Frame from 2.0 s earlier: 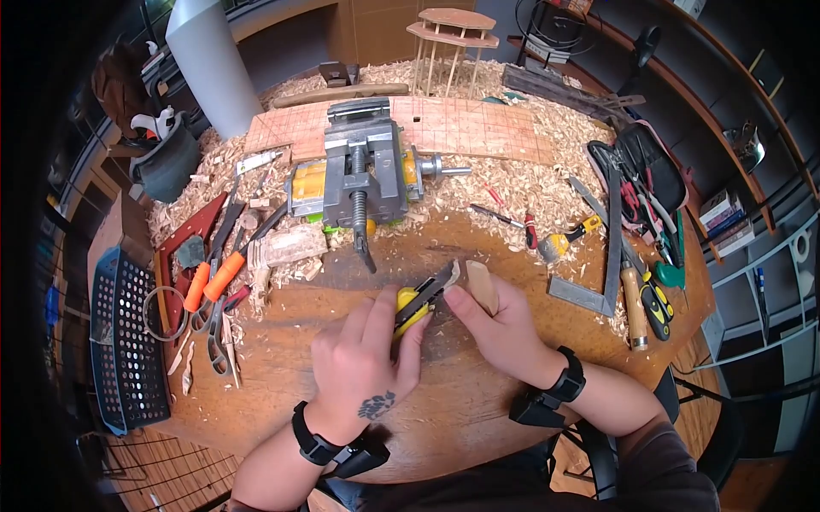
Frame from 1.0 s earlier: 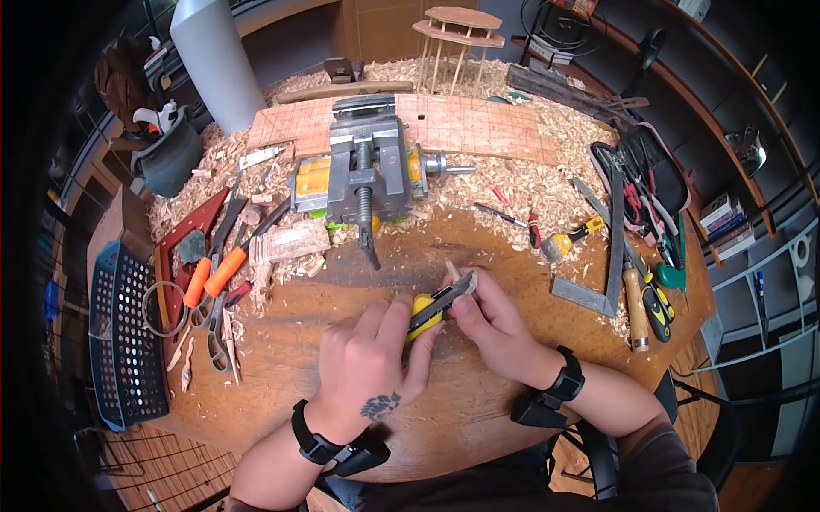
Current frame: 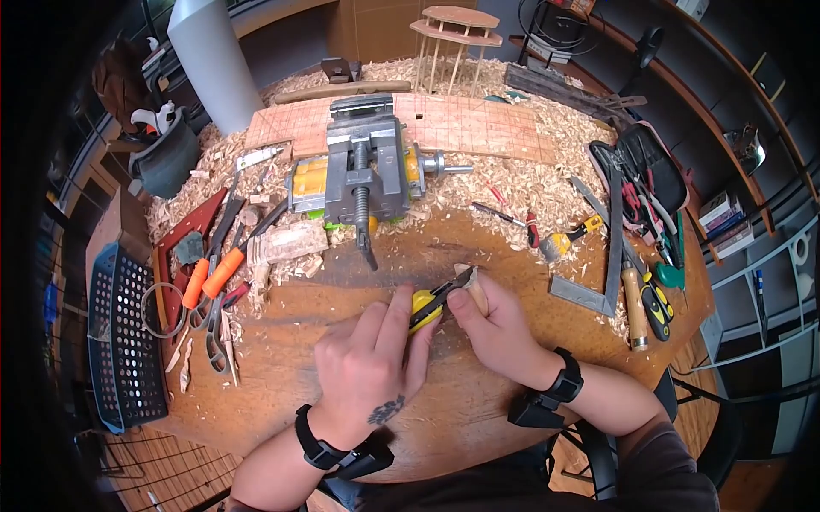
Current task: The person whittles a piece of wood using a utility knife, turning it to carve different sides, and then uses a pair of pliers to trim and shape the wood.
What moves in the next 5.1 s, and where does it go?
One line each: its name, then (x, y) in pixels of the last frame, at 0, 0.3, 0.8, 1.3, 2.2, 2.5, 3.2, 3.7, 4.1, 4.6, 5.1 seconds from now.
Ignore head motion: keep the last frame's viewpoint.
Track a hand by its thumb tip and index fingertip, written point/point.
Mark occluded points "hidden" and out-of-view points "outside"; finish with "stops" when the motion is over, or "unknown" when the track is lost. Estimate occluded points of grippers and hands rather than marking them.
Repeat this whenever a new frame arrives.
yellow utility knife: (422, 311) (422, 317) (420, 312) (397, 297) (394, 297) (396, 295) (391, 315) (391, 298) (377, 295) (367, 281) (380, 292)
small flat piece of wood: (474, 289) (459, 282) (468, 289) (466, 281) (471, 267) (469, 263) (485, 237) (489, 234) (487, 230) (492, 226) (487, 230)
left hand: (425, 324)/(408, 285) (428, 329)/(409, 291) (427, 327)/(408, 293) (413, 310)/(389, 278) (404, 311)/(383, 287) (405, 309)/(383, 286) (413, 319)/(384, 292) (389, 318)/(376, 299) (372, 314)/(363, 304) (372, 289)/(361, 275) (389, 297)/(375, 283)
right hand: (445, 294)/(443, 298) (449, 296)/(441, 298) (446, 293)/(442, 294) (468, 281)/(445, 280) (464, 268)/(471, 253) (465, 265)/(474, 249) (487, 235)/(492, 224) (489, 231)/(494, 223) (491, 231)/(495, 223) (498, 224)/(500, 216) (499, 234)/(497, 199)

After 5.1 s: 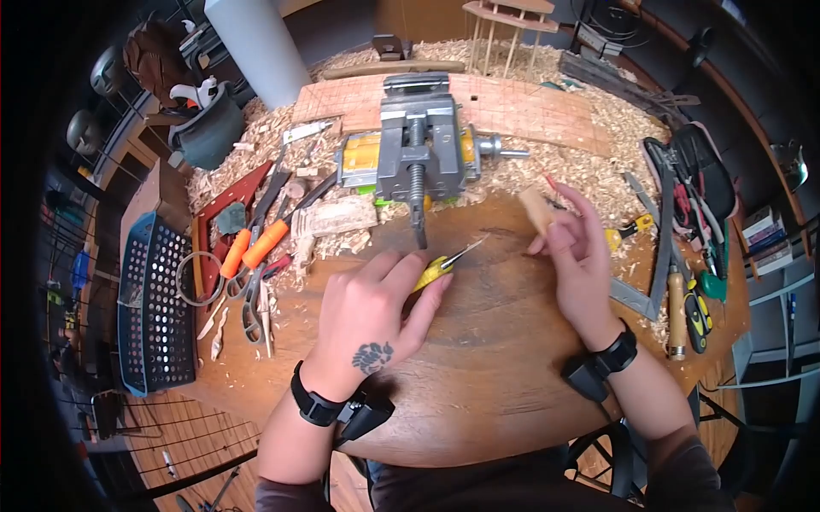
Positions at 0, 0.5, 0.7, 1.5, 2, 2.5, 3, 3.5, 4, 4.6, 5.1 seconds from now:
yellow utility knife: (429, 274) (440, 287) (435, 283) (460, 301) (464, 301) stops
small flat piece of wood: (542, 219) (537, 253) (526, 267) (516, 271) (507, 273) (513, 279) (502, 276) (511, 278) (509, 273) (513, 270) (518, 274)
left hand: (439, 280)/(425, 264) (463, 296)/(439, 277) (459, 293)/(428, 282) (474, 313)/(452, 296) (480, 315)/(452, 304) (481, 310)/(453, 297) (480, 317)/(455, 303) (479, 312)/(458, 291) (481, 313)/(458, 293) (485, 319)/(461, 302) (481, 317)/(453, 308)
right hand: (555, 225)/(554, 188) (543, 252)/(505, 239) (539, 256)/(495, 256) (511, 287)/(487, 250) (498, 293)/(482, 262) (494, 290)/(499, 281) (497, 288)/(487, 275) (493, 290)/(501, 283) (495, 286)/(500, 283) (502, 290)/(495, 274) (493, 289)/(495, 283)

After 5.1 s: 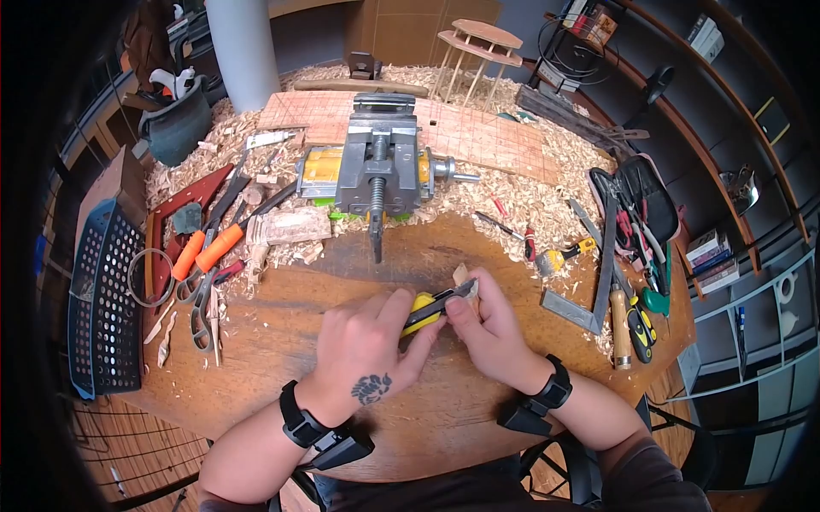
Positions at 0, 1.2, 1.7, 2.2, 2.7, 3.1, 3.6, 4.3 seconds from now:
yellow utility knife: (420, 312) (423, 314) (422, 315) (425, 319) (427, 317) (433, 322) (437, 323) (410, 307)
small flat piece of wood: (468, 287) (472, 291) (472, 288) (466, 289) (471, 291) (479, 296) (484, 298) (470, 297)
left hand: (433, 327)/(406, 317) (435, 327)/(417, 304) (439, 324)/(417, 307) (439, 333)/(416, 313) (439, 329)/(418, 308) (445, 330)/(427, 308) (450, 333)/(434, 309) (432, 312)/(409, 300)
right hand: (444, 300)/(445, 296) (448, 301)/(441, 296) (451, 300)/(442, 304) (456, 305)/(446, 301) (448, 309)/(440, 302) (454, 314)/(447, 303) (457, 313)/(455, 307) (486, 277)/(436, 287)

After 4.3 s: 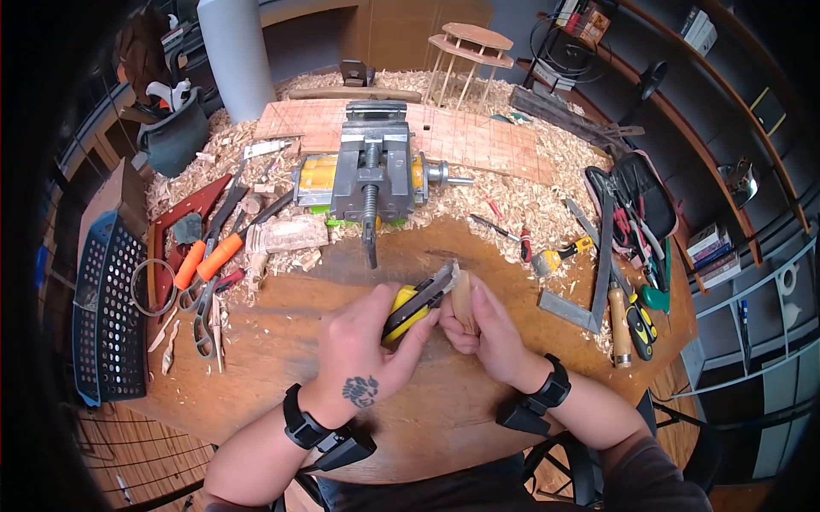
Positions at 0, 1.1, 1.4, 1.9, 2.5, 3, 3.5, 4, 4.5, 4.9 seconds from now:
yellow utility knife: (405, 311) (422, 316) (425, 316) (425, 315) (424, 317) (423, 315) (416, 313) (411, 303) (415, 305) (400, 315)
small flat piece of wood: (464, 300) (466, 287) (465, 285) (462, 283) (459, 285) (460, 288) (469, 297) (480, 287) (494, 282) (497, 282)
left hand: (427, 315)/(404, 304) (434, 325)/(413, 310) (439, 323)/(416, 314) (437, 326)/(415, 316) (437, 326)/(414, 315) (435, 326)/(414, 315) (434, 325)/(410, 313) (424, 318)/(410, 302) (404, 324)/(409, 293) (392, 329)/(391, 311)
right hand: (479, 280)/(431, 290) (447, 301)/(446, 300) (455, 296)/(448, 300) (456, 296)/(447, 295) (451, 296)/(447, 303) (450, 300)/(439, 309) (487, 274)/(440, 301) (499, 265)/(449, 288) (516, 263)/(463, 284) (520, 263)/(466, 283)

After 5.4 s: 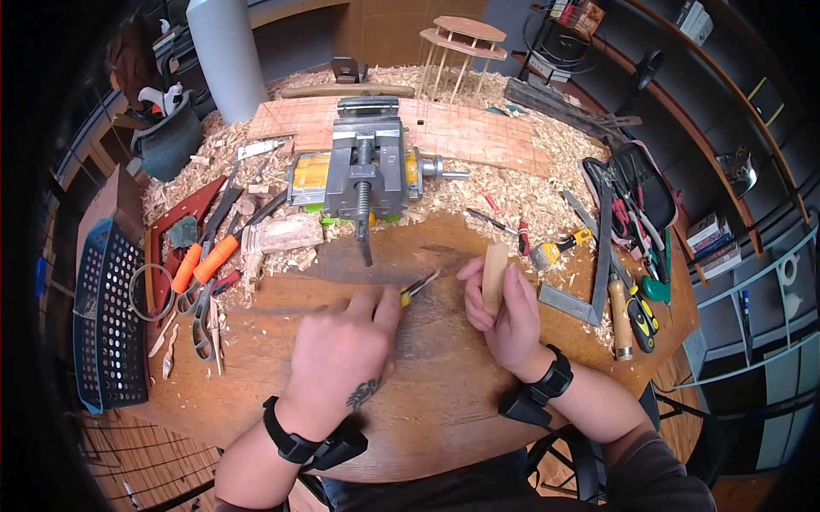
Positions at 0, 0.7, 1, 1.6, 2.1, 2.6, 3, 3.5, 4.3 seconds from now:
yellow utility knife: (401, 300) (413, 296) (413, 294) (417, 305) (415, 302) (416, 309) (404, 294) (402, 292) (404, 302)
small flat piece of wood: (493, 278) (470, 281) (457, 284) (465, 278) (462, 274) (455, 283) (461, 273) (465, 276) (453, 276)
left hand: (388, 322)/(385, 304) (412, 310)/(405, 289) (412, 308)/(404, 288) (423, 315)/(407, 307) (422, 314)/(404, 308) (424, 318)/(406, 312) (406, 303)/(394, 295) (411, 301)/(393, 296) (421, 310)/(392, 303)
right hand: (517, 259)/(461, 274) (481, 262)/(454, 282) (469, 268)/(445, 281) (448, 309)/(437, 281) (443, 290)/(435, 279) (466, 276)/(433, 289) (446, 287)/(441, 273) (442, 295)/(437, 274) (462, 281)/(435, 271)

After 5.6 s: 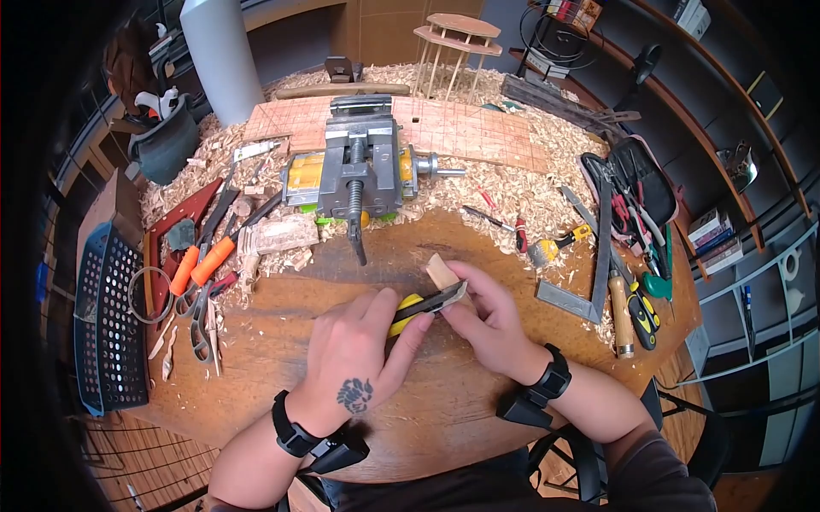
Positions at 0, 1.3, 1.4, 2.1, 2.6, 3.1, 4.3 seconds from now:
right hand: (437, 309)/(434, 267) (445, 306)/(435, 267) (445, 306)/(433, 268) (430, 310)/(432, 284) (433, 311)/(435, 293) (433, 308)/(432, 304) (445, 301)/(433, 289)

